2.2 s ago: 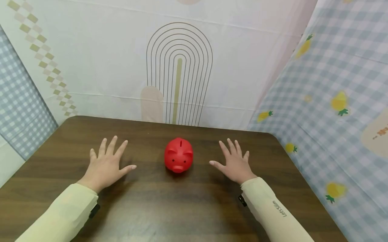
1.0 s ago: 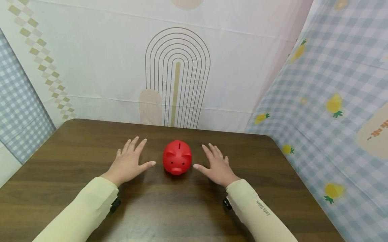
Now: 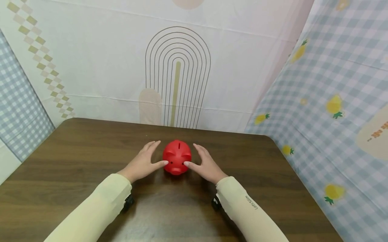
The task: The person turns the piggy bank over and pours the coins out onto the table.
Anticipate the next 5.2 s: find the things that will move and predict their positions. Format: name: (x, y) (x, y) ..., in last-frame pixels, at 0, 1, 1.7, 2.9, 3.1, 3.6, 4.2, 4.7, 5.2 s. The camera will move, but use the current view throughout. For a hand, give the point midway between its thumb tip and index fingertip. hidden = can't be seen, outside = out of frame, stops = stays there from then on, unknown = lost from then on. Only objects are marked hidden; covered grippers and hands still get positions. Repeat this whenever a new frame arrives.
red piggy bank: (177, 157) (177, 157) (177, 158) (177, 156) (178, 155) (182, 154) (182, 156) (184, 155) (186, 152)
left hand: (165, 152) (170, 151) (172, 151) (173, 149) (173, 147) (177, 146) (176, 146) (176, 148) (173, 151)
right hand: (190, 153) (187, 152) (185, 154) (185, 152) (186, 150) (189, 149) (188, 148) (190, 147) (192, 145)

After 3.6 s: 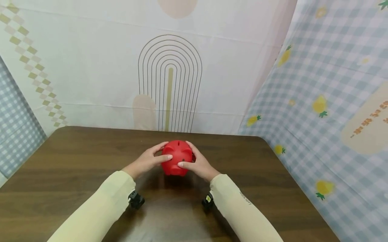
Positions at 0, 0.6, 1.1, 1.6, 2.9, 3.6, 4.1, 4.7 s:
left hand: (172, 149) (171, 149) (171, 151) (167, 155) (176, 163) (174, 160) (172, 157) (170, 157)

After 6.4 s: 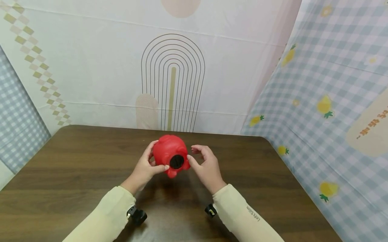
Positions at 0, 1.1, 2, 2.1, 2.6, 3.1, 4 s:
right hand: (191, 152) (183, 160) (182, 159) (182, 159) (181, 160) (182, 160) (179, 164)

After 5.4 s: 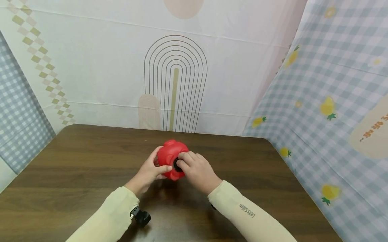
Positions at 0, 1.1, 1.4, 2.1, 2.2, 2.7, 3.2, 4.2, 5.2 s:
red piggy bank: (173, 159) (170, 158) (168, 157) (163, 154) (163, 154) (165, 154) (167, 155) hidden hidden
black round stopper: (179, 165) (180, 163) (184, 161) (190, 158) (191, 159) (198, 160) (202, 162) (212, 167) (218, 170)
left hand: (169, 155) (167, 155) (165, 154) (159, 152) (159, 152) (161, 152) (162, 153) unknown
right hand: (181, 164) (181, 163) (185, 162) (192, 157) (193, 158) (199, 159) (204, 162) (214, 166) (219, 168)

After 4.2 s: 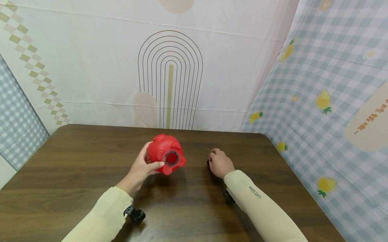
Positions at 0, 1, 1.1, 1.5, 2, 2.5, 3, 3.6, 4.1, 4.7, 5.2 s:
red piggy bank: hidden hidden hidden (167, 155) (167, 155) (167, 156) (167, 157) (169, 158) (172, 160) (172, 163) (174, 165)
right hand: (211, 163) (216, 165) (217, 165) (217, 166) (214, 161) (207, 157) (199, 154) (191, 148) (186, 150) (183, 153) (182, 153)

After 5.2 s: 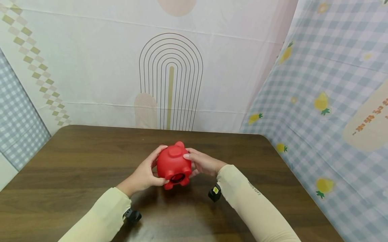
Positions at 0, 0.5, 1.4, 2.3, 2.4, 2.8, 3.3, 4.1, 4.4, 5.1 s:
red piggy bank: (175, 165) (176, 165) (177, 162) (179, 158) (179, 158) (177, 161) stops
left hand: (171, 163) (172, 164) (172, 161) (169, 150) (170, 150) (172, 151) (171, 153) (170, 154) (172, 156) (173, 158)

